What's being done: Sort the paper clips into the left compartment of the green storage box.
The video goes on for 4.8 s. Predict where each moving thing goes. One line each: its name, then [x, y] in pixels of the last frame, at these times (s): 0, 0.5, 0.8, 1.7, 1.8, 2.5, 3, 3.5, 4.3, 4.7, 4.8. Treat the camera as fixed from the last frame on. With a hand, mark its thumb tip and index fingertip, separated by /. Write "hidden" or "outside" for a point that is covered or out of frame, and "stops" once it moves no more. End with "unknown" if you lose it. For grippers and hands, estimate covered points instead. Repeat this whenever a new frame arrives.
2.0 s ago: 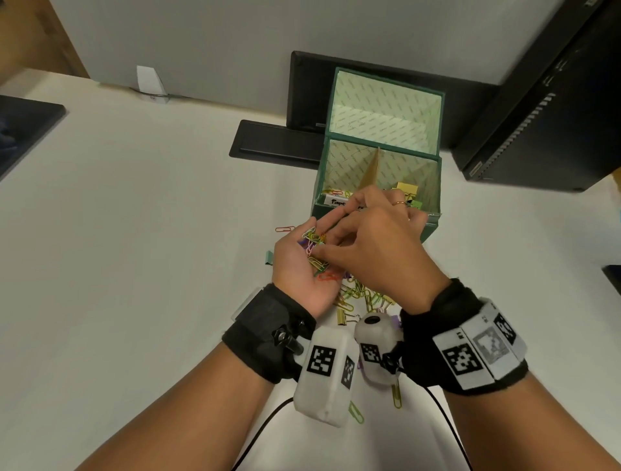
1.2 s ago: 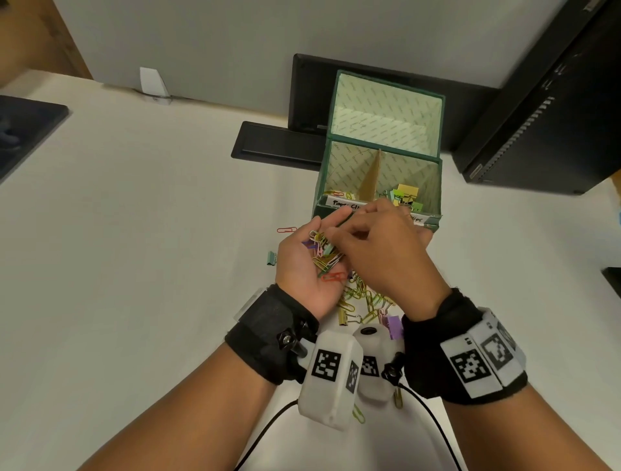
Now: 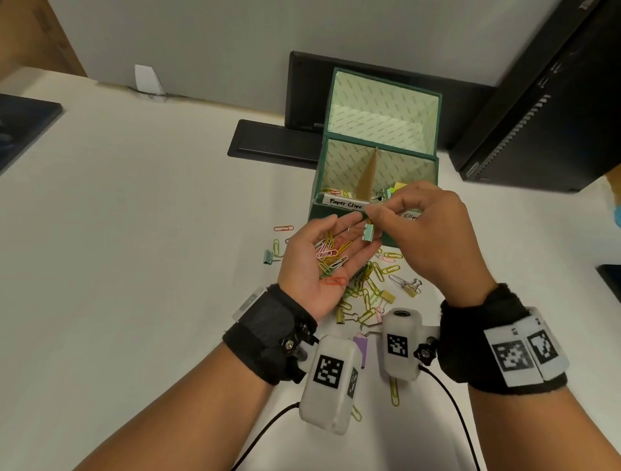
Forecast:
handful of colored paper clips: [331, 256] [347, 265] [347, 265] [333, 257] [335, 255] [335, 260] [325, 258] [335, 249] [337, 256] [336, 258] [340, 253]
mint green binder clip: [368, 232] [369, 232] [369, 235] [351, 223] [359, 214] hidden hidden hidden hidden hidden hidden
left hand: [338, 219]/[363, 218] [358, 224]/[369, 233] [358, 225]/[368, 233] [336, 220]/[357, 223] [335, 222]/[363, 221] [320, 206]/[355, 213] [315, 210]/[365, 223] [313, 205]/[360, 219] [308, 207]/[362, 217] [315, 209]/[369, 220] [319, 209]/[372, 223]
right hand: [367, 201]/[372, 219] [372, 197]/[372, 210] [401, 177]/[397, 196] [350, 229]/[341, 209] [357, 217]/[350, 200] [342, 272]/[311, 242] [338, 258]/[318, 253] [358, 155]/[352, 149] [337, 258]/[325, 249] [341, 253]/[326, 254] [343, 252]/[330, 250]

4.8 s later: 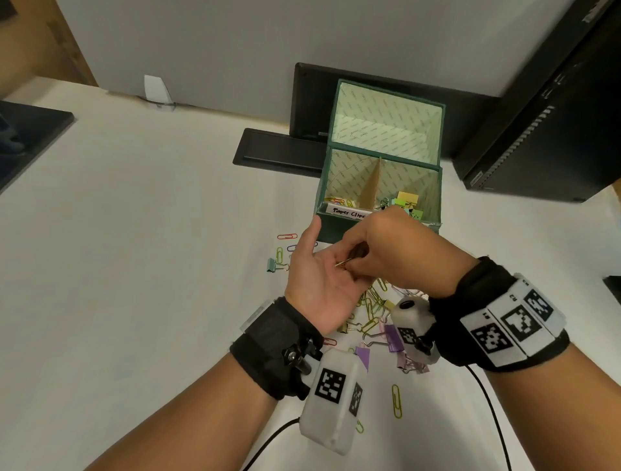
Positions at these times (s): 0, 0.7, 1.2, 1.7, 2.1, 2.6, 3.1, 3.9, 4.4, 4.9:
pile of colored paper clips: [371, 307] [371, 307] [371, 307] [380, 316] [379, 307] [372, 281] [395, 286] [408, 297] stops
purple binder clip: [363, 357] [363, 357] [363, 357] [363, 357] [363, 357] [367, 325] [371, 297] [367, 310] [376, 243] [430, 176]
purple binder clip: [394, 338] [394, 338] [394, 338] [394, 338] [394, 338] [394, 338] [395, 305] [394, 302] [434, 219] [415, 217]
pink binder clip: [409, 362] [409, 362] [409, 362] [409, 362] [409, 355] [407, 345] [389, 336] stops
left hand: [322, 218]/[375, 233] [317, 210]/[330, 206] [297, 247]/[290, 217] [348, 301]/[355, 287] [385, 362]/[370, 279] [367, 372]/[370, 352] [373, 315]/[375, 278] [381, 320]/[366, 307] [384, 250]/[388, 243] [424, 182]/[428, 174]
right hand: [345, 262]/[333, 260] [351, 186]/[347, 178] [402, 271]/[399, 275] [378, 339]/[381, 282] [394, 392]/[402, 341] [409, 368]/[417, 333] [387, 314]/[398, 298] [392, 306]/[383, 292] [438, 218]/[433, 206] [447, 202]/[437, 203]

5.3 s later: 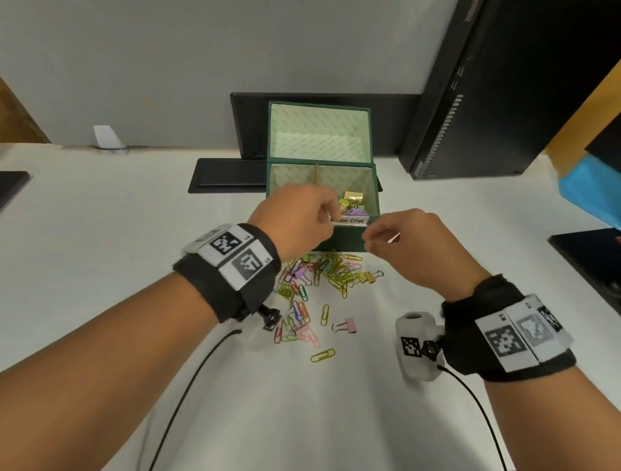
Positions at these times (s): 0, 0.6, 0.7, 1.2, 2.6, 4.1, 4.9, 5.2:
teal binder clip: [271, 297] [271, 297] [271, 297] [271, 297] [271, 297] [271, 297] [291, 250] [319, 218]
left hand: [328, 219]/[339, 217] [314, 276]/[308, 270] [314, 275]/[307, 271] [335, 205]/[331, 202] [307, 259]/[309, 258] [281, 284]/[276, 272] [296, 258]/[299, 248] [315, 218]/[319, 210]
right hand: [369, 238]/[362, 237] [377, 283]/[377, 279] [375, 278]/[376, 276] [370, 177]/[360, 165] [366, 263]/[365, 253] [360, 280]/[361, 265] [357, 195]/[360, 194] [379, 209]/[375, 211]

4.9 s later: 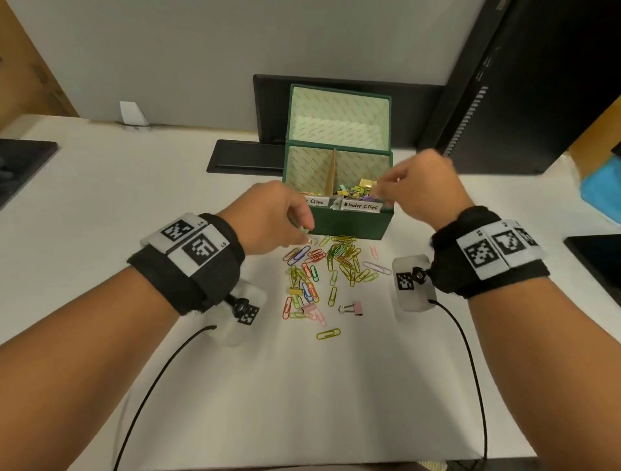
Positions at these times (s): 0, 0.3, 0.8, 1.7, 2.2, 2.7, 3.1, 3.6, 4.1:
teal binder clip: [305, 229] [334, 200] [344, 190] [344, 190] hidden hidden hidden hidden hidden
left hand: [309, 237]/[313, 228] [330, 199]/[334, 191] [344, 192]/[357, 168] [308, 279]/[312, 273] [348, 155]/[349, 152] [329, 208]/[339, 200] [296, 260]/[305, 250] [321, 252]/[325, 233] [328, 306]/[341, 258]
right hand: [372, 180]/[376, 180] [394, 196]/[389, 198] [361, 280]/[358, 280] [375, 210]/[367, 203] [398, 181]/[391, 184] [312, 311]/[305, 292] [320, 302]/[310, 303] [362, 170]/[358, 169] [346, 299]/[346, 246]

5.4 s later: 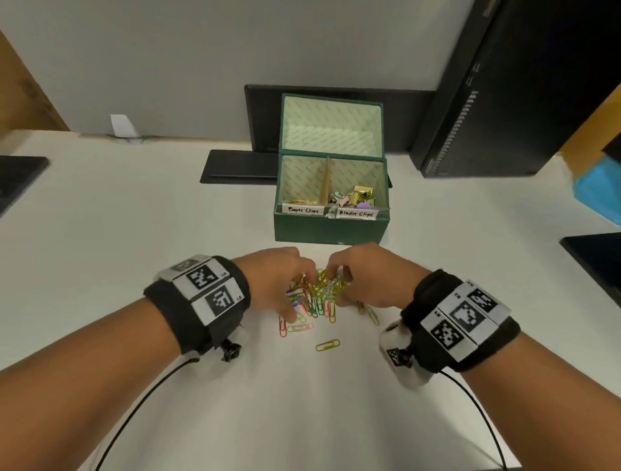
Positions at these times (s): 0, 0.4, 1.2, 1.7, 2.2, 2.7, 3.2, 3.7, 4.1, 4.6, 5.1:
left hand: [298, 319]/[316, 284] [304, 288]/[316, 281] [308, 194]/[316, 176] [270, 194]/[282, 192] [295, 263]/[309, 262] [290, 348]/[305, 277] [308, 282]/[314, 276] [290, 216]/[299, 213] [284, 170]/[288, 157] [317, 194]/[320, 197] [323, 320]/[316, 278]
right hand: [335, 301]/[328, 276] [340, 271]/[333, 272] [333, 217]/[332, 218] [306, 182]/[297, 177] [332, 264]/[327, 249] [342, 335]/[332, 268] [331, 279]/[331, 275] [329, 200]/[329, 197] [301, 186]/[302, 183] [323, 258]/[323, 248] [333, 302]/[341, 266]

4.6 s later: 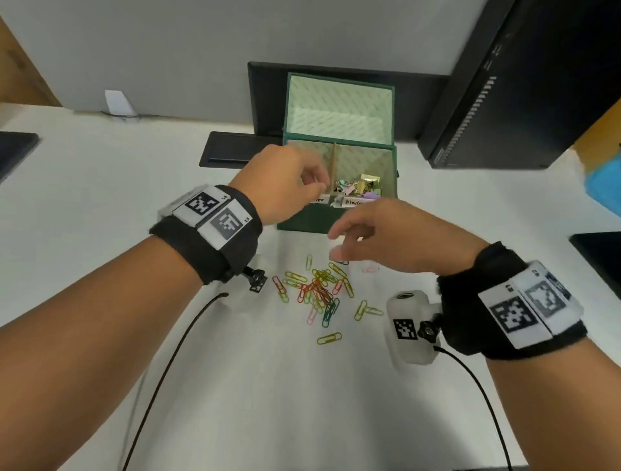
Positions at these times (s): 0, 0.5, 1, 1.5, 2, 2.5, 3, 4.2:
pile of colored paper clips: [320, 289] [328, 287] [330, 281] [316, 282] [316, 282] [316, 282] [316, 282] [328, 281]
left hand: [323, 182]/[326, 184] [325, 313]/[318, 269] [319, 272]/[329, 270] [314, 248]/[319, 246] [315, 141]/[318, 137] [282, 168]/[298, 167] [298, 244]/[323, 235] [319, 304]/[319, 263]
right hand: [328, 250]/[328, 239] [337, 295]/[345, 258] [322, 301]/[323, 270] [339, 267]/[335, 261] [341, 256]/[339, 250] [314, 135]/[307, 133] [340, 211]/[335, 208] [333, 306]/[331, 262]

